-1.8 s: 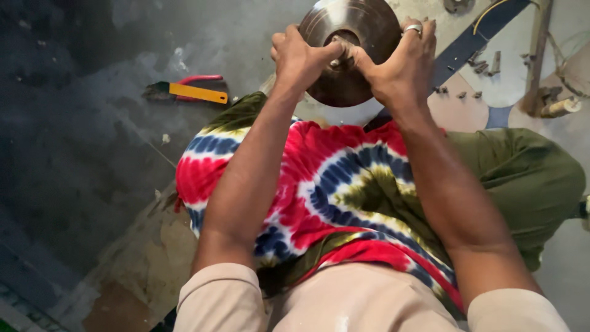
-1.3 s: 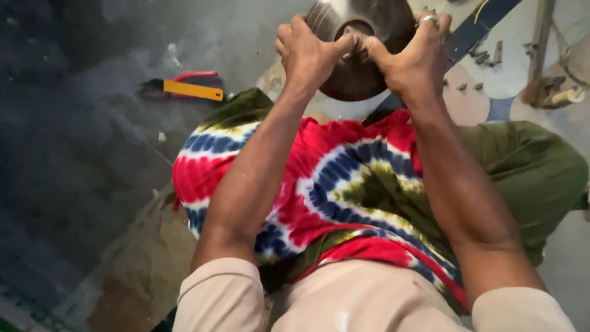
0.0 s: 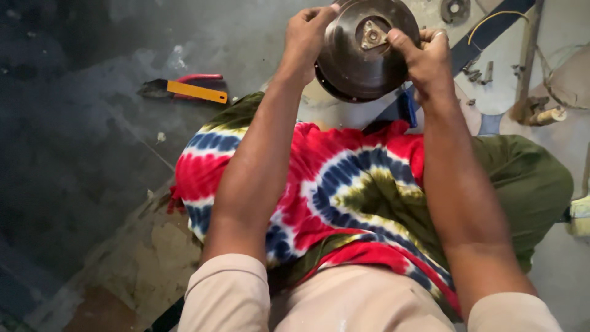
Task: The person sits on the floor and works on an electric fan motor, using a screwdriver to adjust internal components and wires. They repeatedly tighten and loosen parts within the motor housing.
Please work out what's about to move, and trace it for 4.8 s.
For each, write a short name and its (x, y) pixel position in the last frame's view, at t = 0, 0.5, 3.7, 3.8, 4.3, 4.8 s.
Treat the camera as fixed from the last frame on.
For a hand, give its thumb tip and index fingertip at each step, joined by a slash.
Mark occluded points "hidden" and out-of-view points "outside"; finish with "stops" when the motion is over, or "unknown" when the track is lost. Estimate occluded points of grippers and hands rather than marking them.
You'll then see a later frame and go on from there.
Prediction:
round metal fan motor with wires: (367, 48) (365, 56) (374, 12) (369, 11) (353, 22) (364, 24)
left hand: (335, 5)/(334, 11) (344, 24)/(318, 22) outside outside outside outside
right hand: (393, 33)/(412, 32) (388, 29)/(400, 33) (405, 9)/(400, 6) (400, 10)/(395, 12) (403, 12)/(392, 10) (394, 6)/(380, 17)

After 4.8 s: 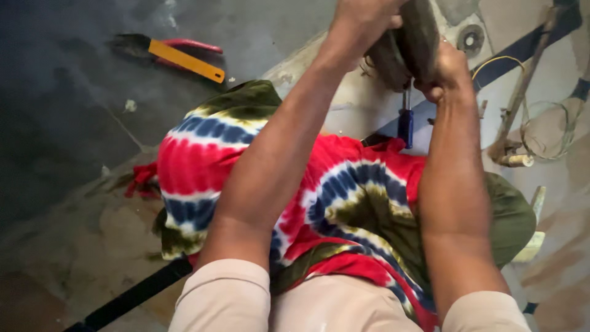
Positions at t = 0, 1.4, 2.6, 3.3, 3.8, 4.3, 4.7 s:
round metal fan motor with wires: (404, 42) (387, 55) (384, 47) (372, 71) (371, 74) (359, 89) (359, 91)
left hand: outside (378, 6)/(373, 15) (327, 1)/(337, 8) (326, 29)/(324, 39) (316, 22)/(321, 44) (323, 39)/(328, 50) (319, 44)/(320, 57)
right hand: (434, 35)/(416, 40) (430, 38)/(407, 41) (391, 79)/(435, 60) (394, 113)/(401, 120) (392, 118)/(395, 126) (367, 149)/(368, 146) (364, 155)/(364, 149)

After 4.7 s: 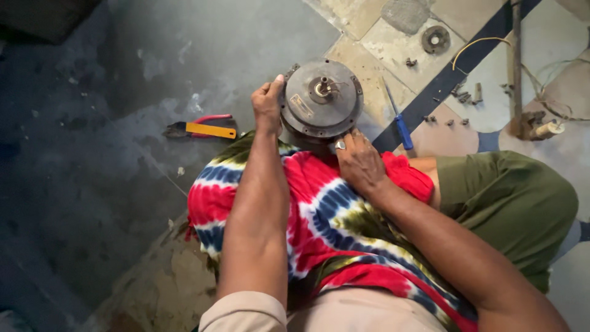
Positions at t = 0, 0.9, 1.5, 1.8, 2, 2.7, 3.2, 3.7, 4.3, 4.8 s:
round metal fan motor with wires: (322, 100) (318, 95) (311, 82) stops
left hand: (279, 77)/(285, 86) (276, 74)/(275, 85) (277, 64)/(274, 84) stops
right hand: (343, 151)/(343, 145) (337, 146)/(345, 145) (321, 102)/(311, 96) (317, 109)/(308, 102) (316, 111)/(307, 100) (306, 119)/(300, 98) (301, 130)/(295, 94) (303, 113)/(306, 106) (300, 103)/(306, 105) (310, 104)/(316, 102)

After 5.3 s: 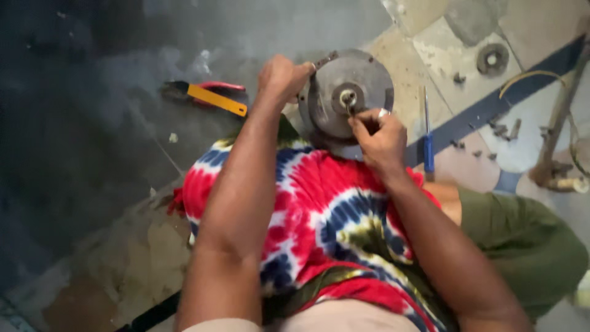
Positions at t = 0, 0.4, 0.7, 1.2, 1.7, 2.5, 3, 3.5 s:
round metal fan motor with wires: (347, 96) (349, 96) (347, 94) (347, 95) (349, 103) (351, 105) (358, 107) (352, 111)
left hand: (313, 65)/(296, 87) (323, 68)/(302, 76) (314, 96)/(313, 94) (307, 101)/(304, 103) (351, 84)/(346, 74) (358, 98)/(358, 86) stops
right hand: (350, 118)/(355, 119) (349, 119)/(358, 119) (357, 120)/(364, 115) (359, 116)/(363, 110) (363, 105)/(380, 95) (364, 104)/(371, 106) (367, 99)/(362, 99) (361, 106)/(362, 102)

